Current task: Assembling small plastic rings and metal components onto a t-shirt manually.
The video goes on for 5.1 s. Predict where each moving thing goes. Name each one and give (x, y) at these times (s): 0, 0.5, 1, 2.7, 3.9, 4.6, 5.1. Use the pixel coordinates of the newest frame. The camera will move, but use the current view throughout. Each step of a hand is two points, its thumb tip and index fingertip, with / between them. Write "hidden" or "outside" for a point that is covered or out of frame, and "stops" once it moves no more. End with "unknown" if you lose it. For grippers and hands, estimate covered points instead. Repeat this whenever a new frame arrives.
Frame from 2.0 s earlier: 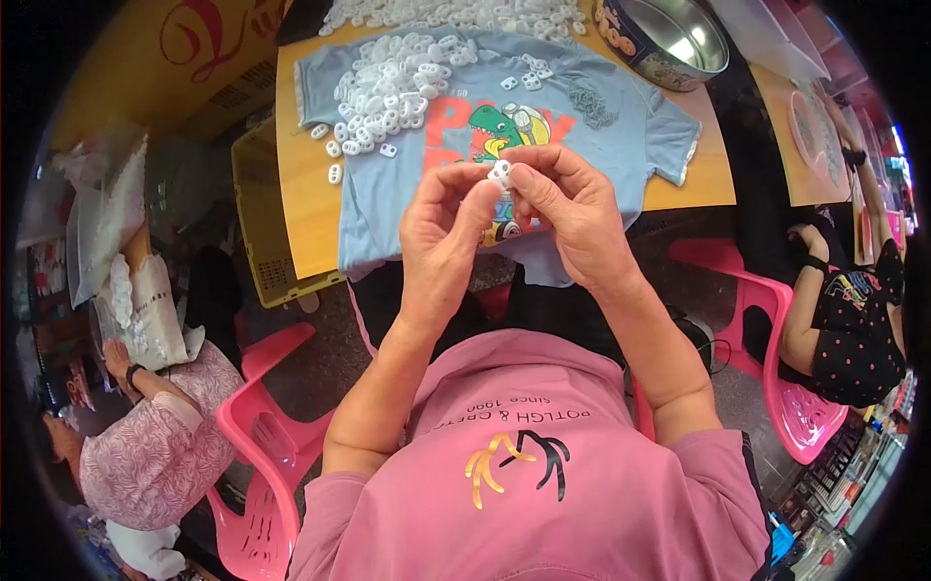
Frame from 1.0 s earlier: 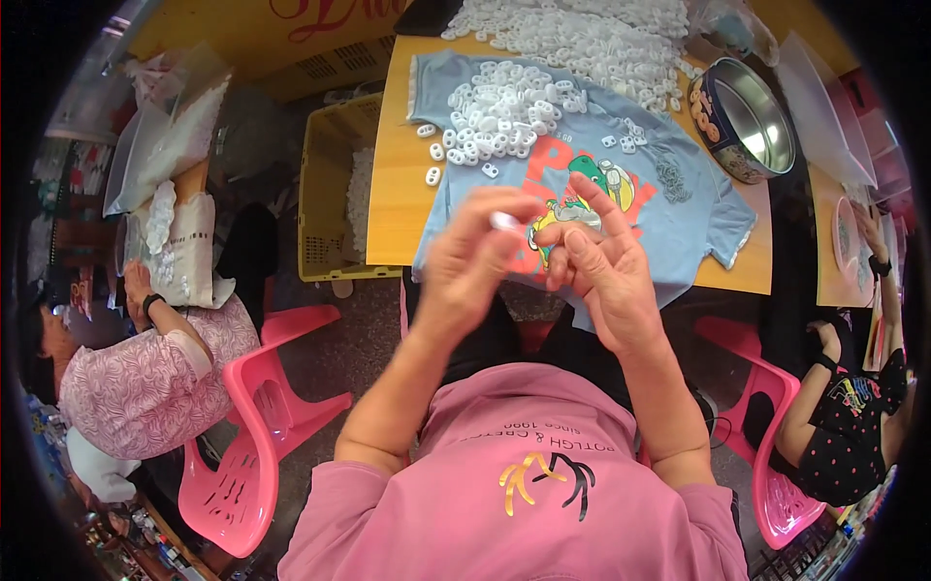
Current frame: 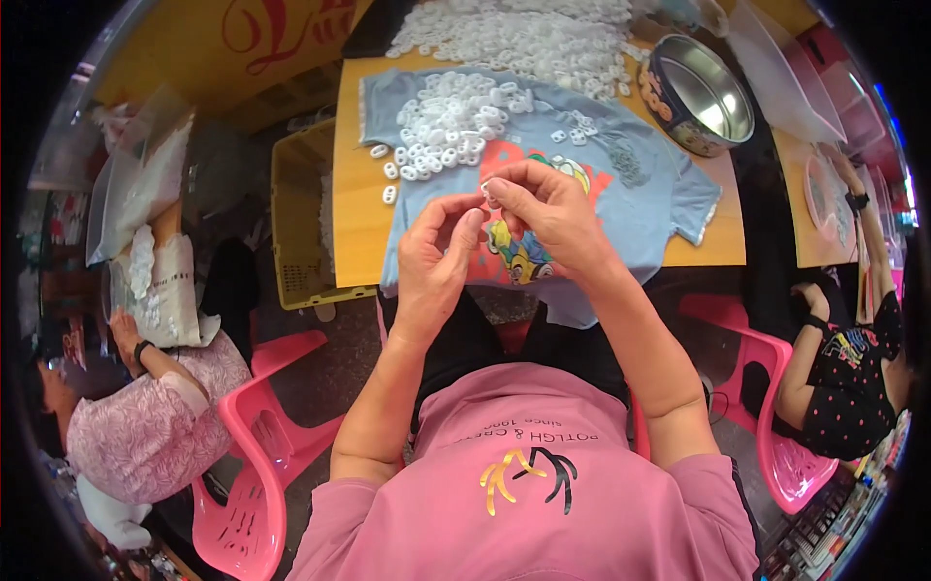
small white plastic insert: (486, 190) (559, 218) (580, 216) (572, 230) (573, 227) (573, 212) (567, 217)
tiny metal spring: hidden hidden hidden hidden (642, 199) (609, 206) (576, 212)
left hand: (476, 215)/(480, 202) (553, 221)/(550, 213) (574, 219)/(573, 213) (566, 236)/(567, 225) (564, 232)/(567, 222) (566, 215)/(564, 210) (561, 223)/(556, 215)
right hand: (493, 187)/(488, 186) (570, 223)/(560, 218) (606, 217)/(598, 210) (659, 193)/(663, 189) (654, 205)/(656, 196) (632, 197)/(626, 194) (590, 206)/(576, 201)

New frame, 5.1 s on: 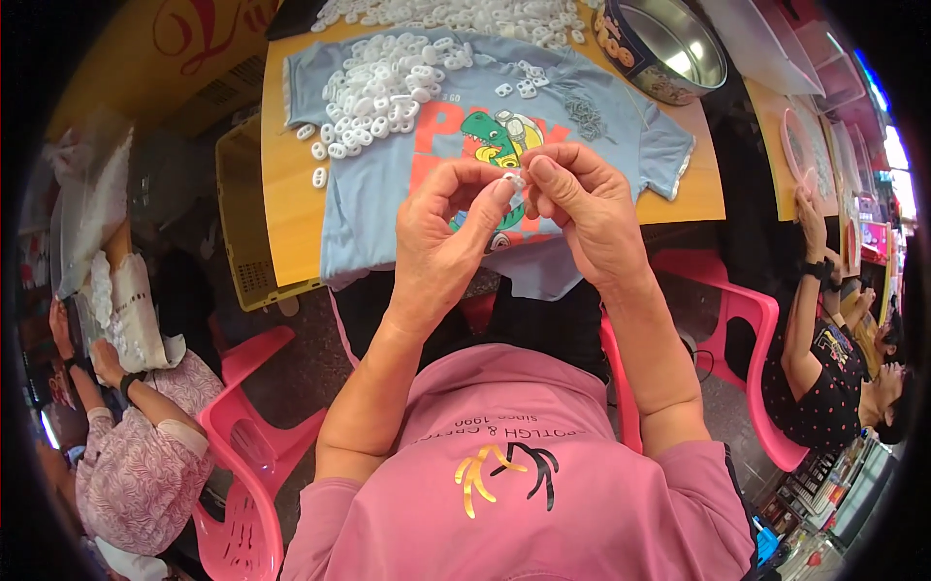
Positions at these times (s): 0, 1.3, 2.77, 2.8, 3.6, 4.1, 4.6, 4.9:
small white plastic insert: (514, 179) (492, 157) (511, 208) (511, 208) (448, 175) (444, 174) (465, 175) (473, 177)
white oval two-hole plastic shell: hidden hidden hidden hidden hidden (488, 118) (492, 159) (502, 161)
left hand: (507, 187)/(501, 178) (492, 166)/(492, 164) (509, 213)/(504, 211) (510, 212)/(504, 211) (447, 181)/(448, 182) (443, 181)/(446, 177) (460, 182)/(463, 174) (468, 184)/(471, 172)
right hand: (540, 164)/(524, 160) (510, 153)/(503, 161) (524, 219)/(541, 216) (523, 218)/(542, 216) (471, 56)/(475, 44) (499, 118)/(478, 106) (505, 162)/(499, 152) (512, 165)/(500, 151)

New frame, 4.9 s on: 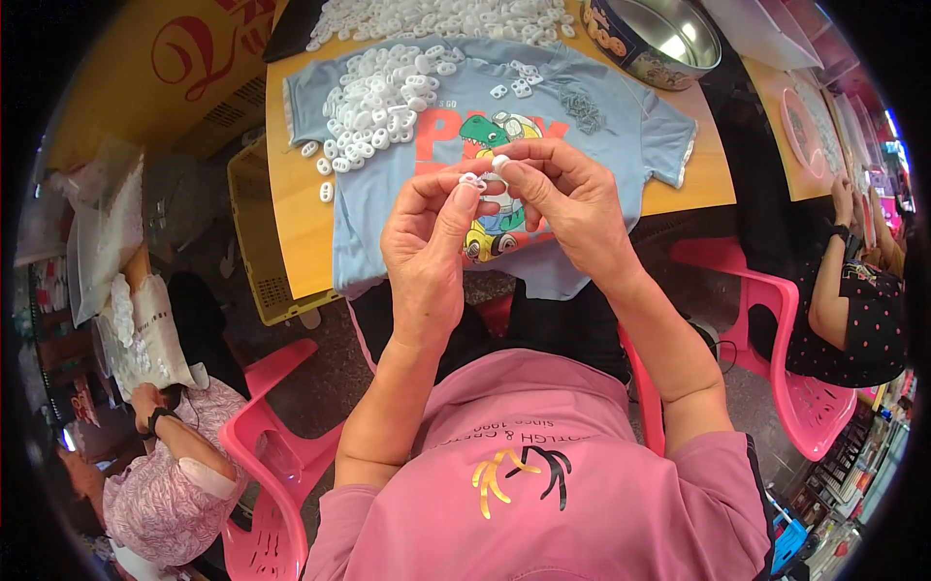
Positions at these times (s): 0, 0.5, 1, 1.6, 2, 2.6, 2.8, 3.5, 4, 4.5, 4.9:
small white plastic insert: (471, 180) (471, 188) (481, 183) (483, 185) (482, 187) (480, 185) (481, 198) hidden hidden hidden hidden
white oval two-hole plastic shell: (500, 163) (506, 165) (504, 169) (499, 171) (489, 178) (487, 176) (486, 184) (463, 208) (205, 236) hidden hidden
left hand: (467, 188)/(469, 175) (471, 198)/(470, 185) (476, 189)/(478, 184) (483, 192)/(482, 190) (479, 196)/(479, 195) (481, 195)/(477, 187) (452, 197)/(474, 171) (462, 229)/(504, 202) (216, 233)/(195, 221) (409, 219)/(398, 188) (479, 213)/(480, 185)
right hand: (510, 166)/(498, 152) (522, 168)/(502, 142) (524, 175)/(502, 150) (515, 179)/(498, 154) (506, 186)/(490, 159) (503, 181)/(484, 163) (507, 184)/(487, 145) (482, 213)/(489, 130) (528, 164)/(515, 145) (516, 90)/(512, 81) (504, 91)/(507, 82)

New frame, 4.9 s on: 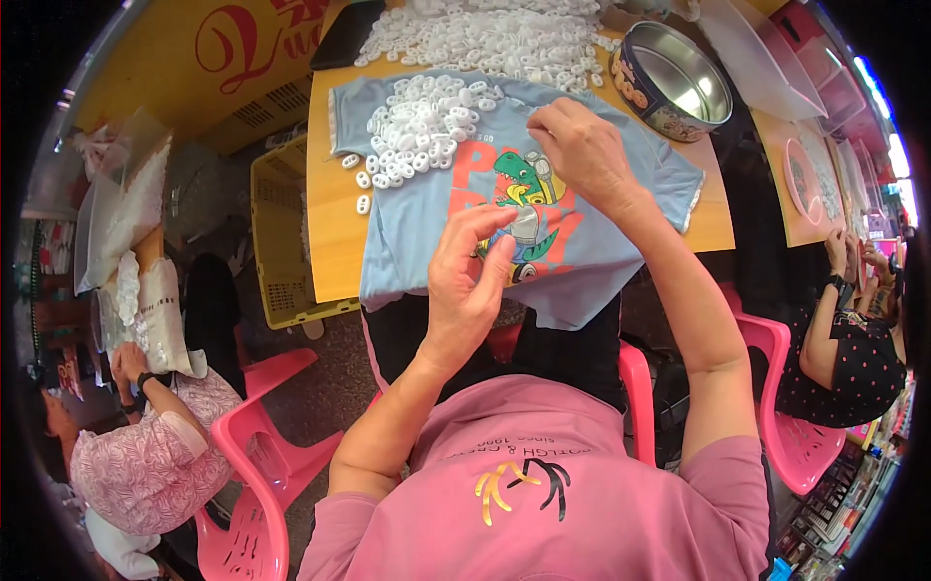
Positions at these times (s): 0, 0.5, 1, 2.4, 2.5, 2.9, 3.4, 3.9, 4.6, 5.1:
left hand: (508, 241)/(512, 216) (531, 216)/(538, 211) (543, 216)/(539, 199) (545, 224)/(547, 219) stops
right hand: (537, 132)/(540, 124) (553, 219)/(554, 210) (552, 216)/(552, 197) (630, 182)/(637, 179) (630, 180)/(637, 176) (640, 170)/(643, 164) (648, 164)/(643, 155) (637, 154)/(643, 148) (627, 158)/(632, 156) (639, 152)/(635, 151)

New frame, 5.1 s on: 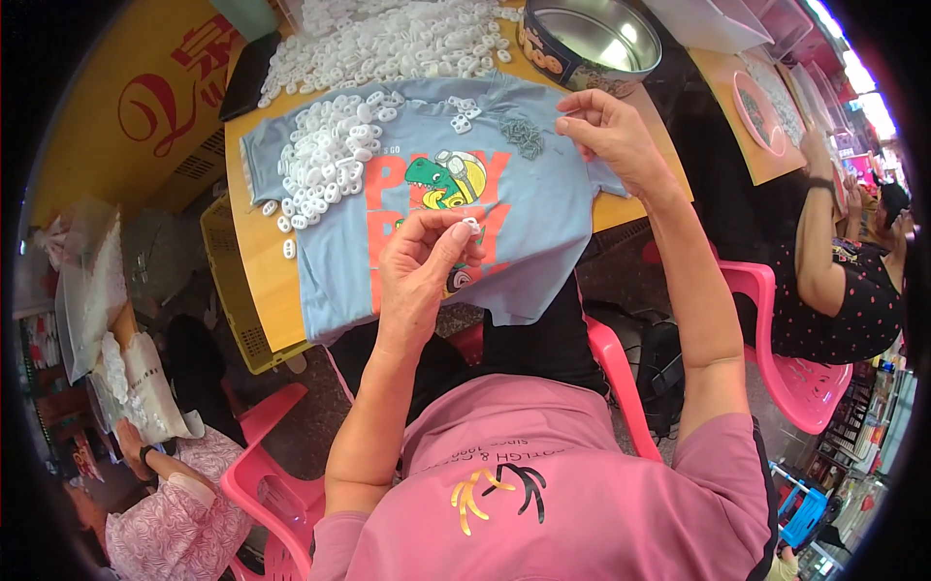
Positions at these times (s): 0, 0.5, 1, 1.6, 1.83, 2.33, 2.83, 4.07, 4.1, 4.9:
small white plastic insert: (471, 225) (469, 224) (472, 221) (454, 213) (461, 215) (462, 216) (462, 217) (447, 222) (446, 222) (423, 226)
tiny metal spring: hidden (550, 131) (491, 206) (477, 205) (472, 204) hidden hidden hidden hidden hidden
left hand: (464, 226)/(466, 221) (461, 224)/(464, 221) (457, 217)/(463, 209) (436, 213)/(443, 205) (442, 218)/(452, 211) (445, 217)/(452, 211) (444, 216)/(451, 212) (444, 225)/(447, 222) (445, 224)/(447, 222) (417, 231)/(419, 231)
right hand: (562, 122)/(560, 120) (562, 129)/(544, 123) (507, 195)/(492, 172) (472, 202)/(471, 194) (478, 199)/(479, 197) (476, 196)/(480, 200) (480, 197)/(482, 201) (464, 224)/(471, 213) (463, 224)/(470, 215) (439, 227)/(442, 227)

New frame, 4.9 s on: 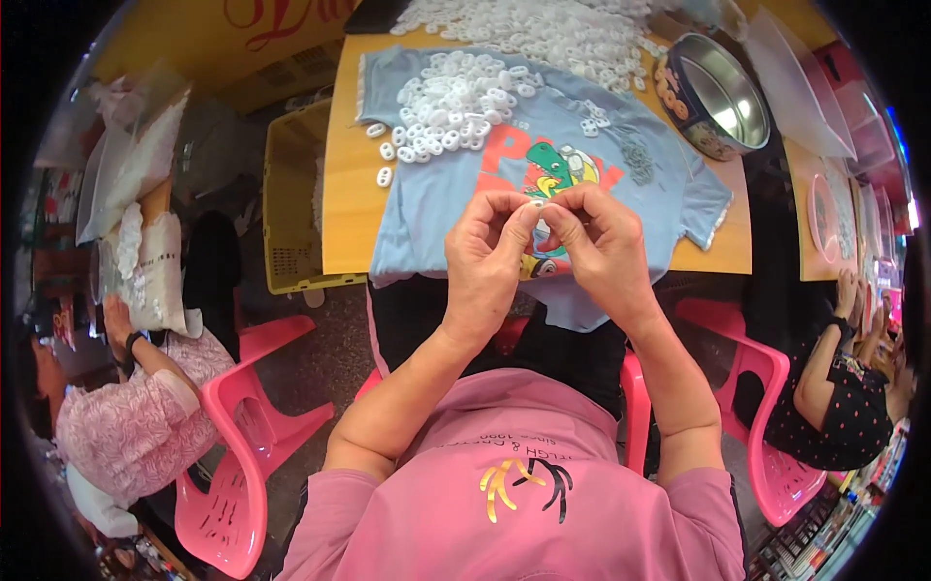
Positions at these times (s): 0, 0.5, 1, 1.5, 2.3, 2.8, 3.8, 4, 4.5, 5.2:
small white plastic insert: (537, 205) (353, 223) (348, 221) (351, 221) (355, 221) (477, 196) (510, 189) (513, 190) stops
white oval two-hole plastic shell: (384, 176) (384, 176) hidden hidden hidden (504, 187) (542, 198) (546, 209) (547, 189) (539, 192)
tiny metal spring: hidden (363, 221) (357, 219) (360, 219) (365, 218) (488, 196) (523, 192) (527, 194) (529, 191) hidden
left hand: (533, 208)/(531, 208) (347, 228)/(350, 222) (341, 227)/(346, 224) unknown
right hand: (551, 211)/(552, 213) (390, 178)/(397, 170) (382, 180)/(387, 173) (388, 175)/(387, 172) (402, 180)/(400, 175) (523, 188)/(503, 170) (555, 198)/(546, 182) (553, 220)/(550, 202) (563, 193)/(549, 181) (551, 197)/(545, 180)

